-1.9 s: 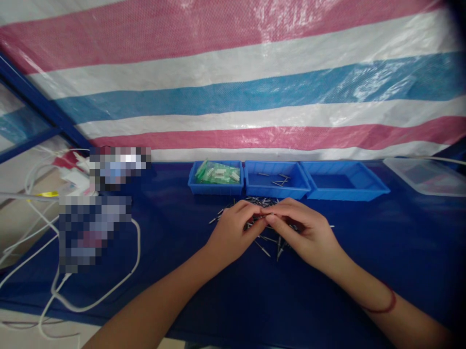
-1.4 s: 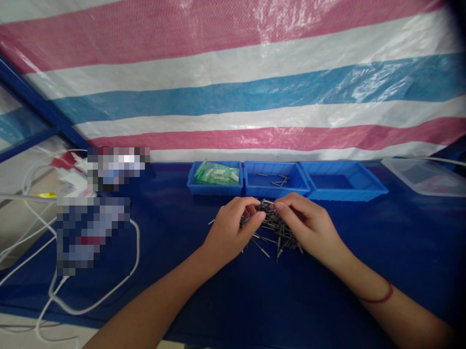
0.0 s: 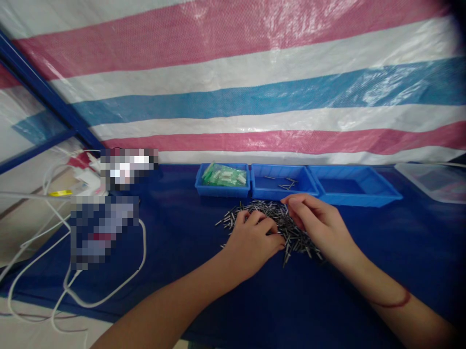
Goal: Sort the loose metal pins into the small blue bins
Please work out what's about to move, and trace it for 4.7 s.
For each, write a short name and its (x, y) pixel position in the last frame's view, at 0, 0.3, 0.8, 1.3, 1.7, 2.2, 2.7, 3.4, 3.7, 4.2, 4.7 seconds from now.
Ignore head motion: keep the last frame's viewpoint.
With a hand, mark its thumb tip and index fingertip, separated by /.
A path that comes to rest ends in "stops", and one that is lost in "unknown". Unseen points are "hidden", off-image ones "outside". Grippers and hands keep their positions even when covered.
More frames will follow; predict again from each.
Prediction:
thin metal pin: hidden hidden hidden (274, 211) (275, 213) (273, 216) (274, 211) (284, 188) hidden hidden hidden
left hand: (284, 247)/(281, 245) (284, 242)/(280, 240) (269, 215)/(276, 211) (271, 216)/(275, 213) (272, 219)/(275, 217) (278, 222)/(278, 222) (270, 217)/(268, 203) (271, 220)/(280, 211) (267, 227)/(279, 211) (263, 228)/(280, 216) (268, 230)/(282, 217)
right hand: (290, 200)/(283, 205) (287, 203)/(282, 210) (273, 224)/(266, 219) (274, 218)/(271, 217) (277, 217)/(275, 218) (277, 221)/(274, 218) (280, 217)/(274, 217) (291, 199)/(288, 192) (276, 231)/(273, 233) (276, 236)/(268, 232) (276, 236)/(272, 237)

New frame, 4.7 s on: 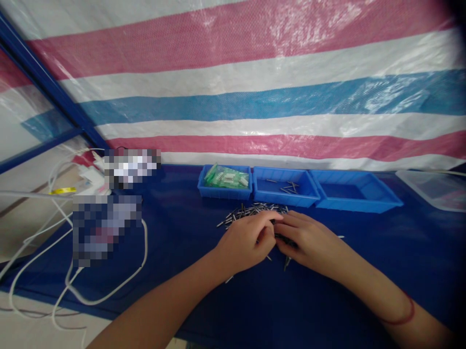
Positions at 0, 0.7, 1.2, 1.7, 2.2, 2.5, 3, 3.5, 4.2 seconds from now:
thin metal pin: hidden hidden hidden (277, 219) (276, 219) (273, 223) (277, 217) (298, 185) hidden
left hand: (270, 233)/(284, 220) (266, 229)/(283, 217) (265, 225)/(281, 217) (273, 224)/(278, 217) (279, 225)/(279, 234) (280, 228)/(279, 234) (274, 222)/(273, 223) (281, 237)/(283, 232) (283, 245)/(277, 242)
right hand: (277, 238)/(273, 239) (280, 238)/(272, 238) (279, 237)/(268, 234) (278, 226)/(273, 224) (279, 226)/(275, 218) (280, 227)/(272, 223) (282, 223)/(271, 218) (305, 194)/(300, 189) (293, 209)/(288, 203)

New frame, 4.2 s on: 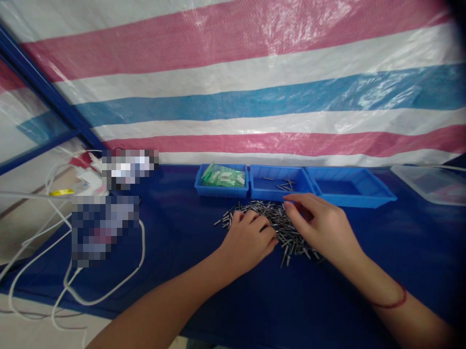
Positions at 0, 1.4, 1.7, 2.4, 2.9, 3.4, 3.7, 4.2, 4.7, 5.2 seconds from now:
left hand: (279, 242)/(273, 239) (278, 225)/(276, 225) (274, 223)/(274, 221) (289, 257)/(292, 242) (284, 248)/(290, 249) (287, 246)/(278, 246) (280, 234)/(281, 233) (271, 220)/(269, 219) (277, 223)/(278, 223) (271, 219)/(271, 218)
right hand: (288, 206)/(283, 201) (275, 222)/(274, 219) (278, 221)/(269, 214) (290, 192)/(290, 184) (287, 206)/(281, 201) (283, 209)/(278, 206) (289, 208)/(281, 205) (273, 218)/(271, 216) (276, 221)/(273, 219) (279, 219)/(273, 221)

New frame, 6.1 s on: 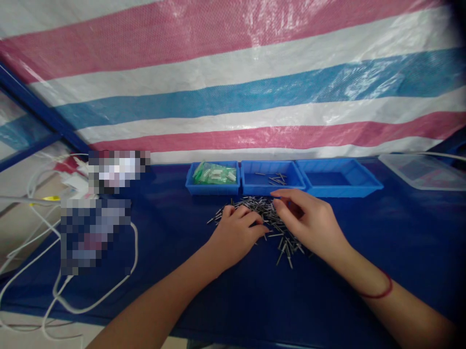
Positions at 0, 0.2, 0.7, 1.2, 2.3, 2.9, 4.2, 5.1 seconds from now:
left hand: (263, 234)/(267, 233) (267, 235)/(264, 235) (259, 216)/(260, 215) (266, 220)/(264, 218) (280, 247)/(284, 239) (279, 243)/(277, 241) (266, 219)/(266, 219) (275, 244)/(277, 232)
right hand: (277, 203)/(271, 197) (275, 206)/(269, 202) (265, 217)/(261, 213) (265, 218)/(262, 216) (282, 190)/(280, 184) (280, 200)/(275, 197) (268, 216)/(264, 213) unknown

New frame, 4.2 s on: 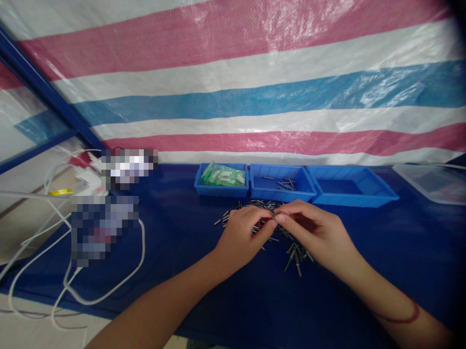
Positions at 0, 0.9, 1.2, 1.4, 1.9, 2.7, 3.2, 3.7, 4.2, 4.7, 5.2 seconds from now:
left hand: (277, 222)/(276, 223) (284, 249)/(286, 237) (281, 247)/(283, 240) (278, 241)/(281, 240) (278, 240)/(278, 239) (264, 214)/(265, 209) (269, 218)/(272, 217) (276, 224)/(277, 224) (274, 222)/(272, 220) (265, 215)/(267, 206) (268, 218)/(266, 206)

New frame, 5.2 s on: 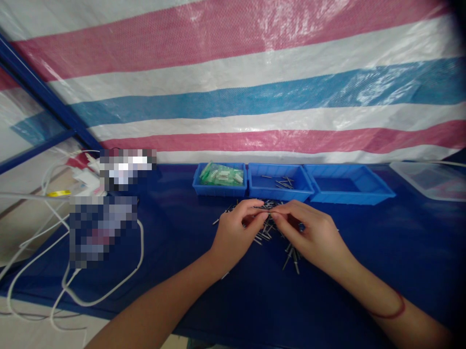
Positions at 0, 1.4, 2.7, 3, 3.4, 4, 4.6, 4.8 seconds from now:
left hand: (266, 217)/(264, 206) (288, 254)/(291, 246) (275, 226)/(276, 225) (269, 221)/(270, 220) (262, 217)/(268, 212) (255, 219)/(260, 215) (272, 241)/(269, 234) (272, 239)/(268, 234)
right hand: (275, 217)/(270, 219) (290, 199)/(285, 189) (280, 210)/(273, 210) (273, 217)/(267, 216) (275, 214)/(270, 214) (278, 233)/(275, 235) stops

